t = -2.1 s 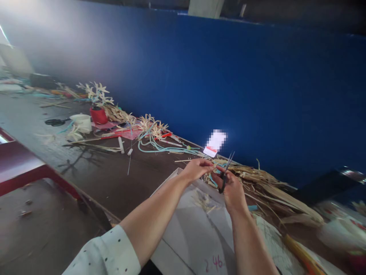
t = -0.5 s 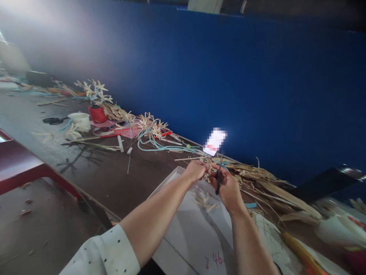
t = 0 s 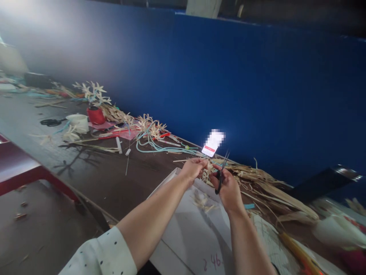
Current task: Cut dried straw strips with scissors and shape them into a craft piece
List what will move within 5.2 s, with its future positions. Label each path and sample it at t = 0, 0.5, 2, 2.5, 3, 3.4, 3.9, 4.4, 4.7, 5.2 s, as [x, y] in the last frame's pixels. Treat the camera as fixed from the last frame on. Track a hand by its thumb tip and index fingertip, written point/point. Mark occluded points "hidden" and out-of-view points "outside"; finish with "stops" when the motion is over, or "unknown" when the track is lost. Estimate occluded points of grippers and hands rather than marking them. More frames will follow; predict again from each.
black-handled scissors: [221, 173] [226, 172] [232, 172] [231, 172] [230, 171] [213, 175] [212, 176] [212, 175] [211, 175] [216, 172]
small dried straw strip: [209, 163] [210, 161] [216, 170] [217, 173] [216, 170] [209, 161] stops
left hand: [210, 160]/[207, 167] [208, 159]/[207, 161] [218, 172]/[214, 174] [219, 173]/[216, 173] [216, 172]/[215, 172] [209, 163]/[209, 165] [207, 160]/[205, 164] stops
right hand: [210, 176]/[214, 165] [215, 172]/[218, 164] [220, 172]/[225, 163] [219, 173]/[226, 163] [218, 173]/[225, 163] [207, 178]/[204, 170] [204, 180]/[203, 174] [204, 179]/[202, 174] [204, 180]/[201, 175] [207, 176]/[207, 171]

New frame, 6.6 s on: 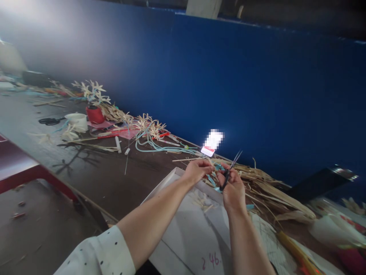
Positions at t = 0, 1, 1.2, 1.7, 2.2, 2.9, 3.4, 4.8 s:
black-handled scissors: [229, 171] [210, 176] [210, 176] [209, 176] [210, 176] [228, 171] [224, 172] [210, 175]
small dried straw strip: [213, 167] [205, 156] [205, 155] [204, 155] [204, 154] [211, 162] [211, 164] [207, 160]
left hand: [216, 167]/[213, 169] [205, 155]/[205, 156] [205, 155]/[205, 156] [204, 154]/[203, 155] [204, 154]/[203, 155] [212, 165]/[211, 164] [212, 165]/[211, 167] [207, 161]/[206, 163]
right hand: [216, 172]/[223, 163] [204, 180]/[201, 175] [203, 179]/[201, 175] [202, 178]/[200, 174] [202, 179]/[200, 174] [216, 172]/[219, 163] [212, 173]/[216, 165] [203, 179]/[202, 172]

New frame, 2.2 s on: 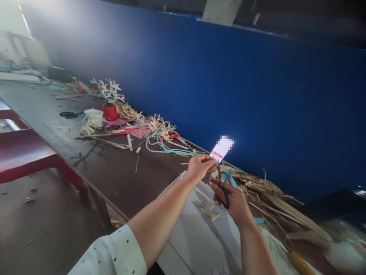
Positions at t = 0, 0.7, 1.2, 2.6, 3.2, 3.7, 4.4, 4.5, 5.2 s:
black-handled scissors: [221, 184] [240, 181] [236, 182] [221, 183] [221, 183] [221, 182] [243, 184] stops
small dried straw strip: [216, 161] [223, 170] [223, 172] [219, 167] [218, 166] [219, 165] [225, 177] [225, 180] [226, 176]
left hand: [216, 161]/[215, 161] [224, 173]/[222, 172] [224, 173]/[222, 174] [219, 168]/[217, 170] [219, 167]/[217, 170] [220, 166]/[217, 168] [225, 181]/[225, 179] [225, 182]/[224, 181] [229, 177]/[224, 180]
right hand: [213, 186]/[210, 181] [228, 180]/[230, 171] [224, 181]/[227, 173] [214, 186]/[212, 179] [213, 188]/[212, 179] [213, 185]/[211, 179] [231, 180]/[235, 172] stops

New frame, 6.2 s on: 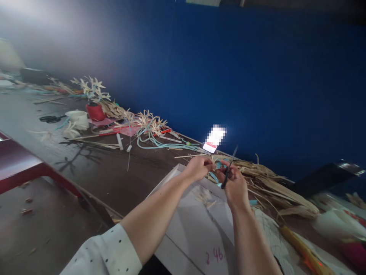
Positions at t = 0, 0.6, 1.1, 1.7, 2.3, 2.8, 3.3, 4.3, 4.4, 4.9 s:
black-handled scissors: [228, 169] [231, 169] [231, 170] [211, 171] [209, 172] [209, 172] [210, 172] [214, 171] [218, 170] [233, 169]
small dried straw strip: [215, 166] [218, 166] [218, 163] [206, 152] [206, 151] [206, 151] [206, 151] [206, 153] [207, 154] [217, 161]
left hand: [216, 166]/[213, 169] [220, 166]/[215, 167] [218, 163]/[216, 164] [207, 150]/[205, 153] [206, 149]/[205, 153] [206, 149]/[205, 153] [205, 149]/[205, 153] [206, 149]/[206, 153] [208, 149]/[208, 154] [218, 162]/[218, 161]
right hand: [217, 170]/[223, 160] [218, 169]/[223, 160] [219, 169]/[223, 160] [207, 174]/[203, 169] [202, 175]/[201, 169] [202, 175]/[201, 170] [202, 175]/[202, 170] [205, 171]/[204, 169] [209, 170]/[208, 167] [221, 167]/[226, 159]

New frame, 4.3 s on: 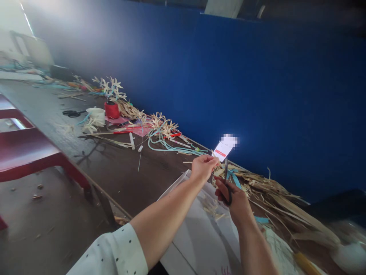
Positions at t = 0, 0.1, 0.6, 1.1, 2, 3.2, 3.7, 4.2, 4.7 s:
black-handled scissors: [225, 182] [230, 181] [247, 182] [245, 182] [243, 182] [220, 183] [220, 183] [221, 183] [244, 182]
small dried straw strip: [219, 162] [220, 163] [230, 172] [233, 177] [230, 176] [218, 159] [218, 159] [218, 159] [225, 166]
left hand: [220, 158]/[219, 162] [221, 159]/[221, 163] [232, 173]/[230, 172] [231, 178]/[233, 177] [233, 178]/[230, 177] [219, 159]/[220, 160] [219, 158]/[219, 158] [218, 158]/[218, 157] [226, 166]/[226, 166]
right hand: [217, 181]/[215, 178] [221, 180]/[219, 176] [234, 178]/[239, 171] [233, 180]/[237, 173] [231, 180]/[235, 172] [213, 185]/[210, 179] [212, 185]/[210, 179] [212, 184]/[211, 179] [230, 178]/[232, 171]

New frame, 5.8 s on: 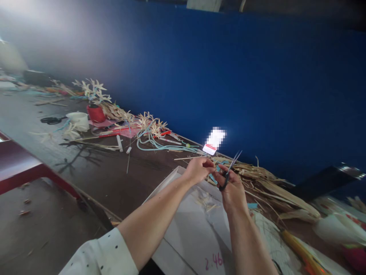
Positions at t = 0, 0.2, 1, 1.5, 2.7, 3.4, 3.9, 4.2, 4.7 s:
black-handled scissors: [228, 172] [228, 171] [228, 172] [228, 173] [226, 172] [226, 173] [222, 174] [213, 173] [210, 174]
small dried straw strip: [215, 167] [215, 168] [215, 168] [216, 167] [214, 165] [213, 162] [206, 157] [204, 155] [204, 153]
left hand: [216, 169]/[213, 167] [216, 169]/[213, 169] [216, 167]/[216, 166] [216, 168]/[217, 167] [216, 167]/[212, 167] [214, 162]/[211, 164] [208, 155]/[205, 156] [205, 152]/[204, 153] [205, 150]/[204, 153]
right hand: [216, 172]/[220, 165] [215, 173]/[220, 164] [215, 173]/[218, 165] [215, 173]/[219, 166] [215, 172]/[219, 167] [214, 172]/[216, 167] [213, 174]/[212, 168] [207, 175]/[203, 175] [204, 176]/[199, 178]

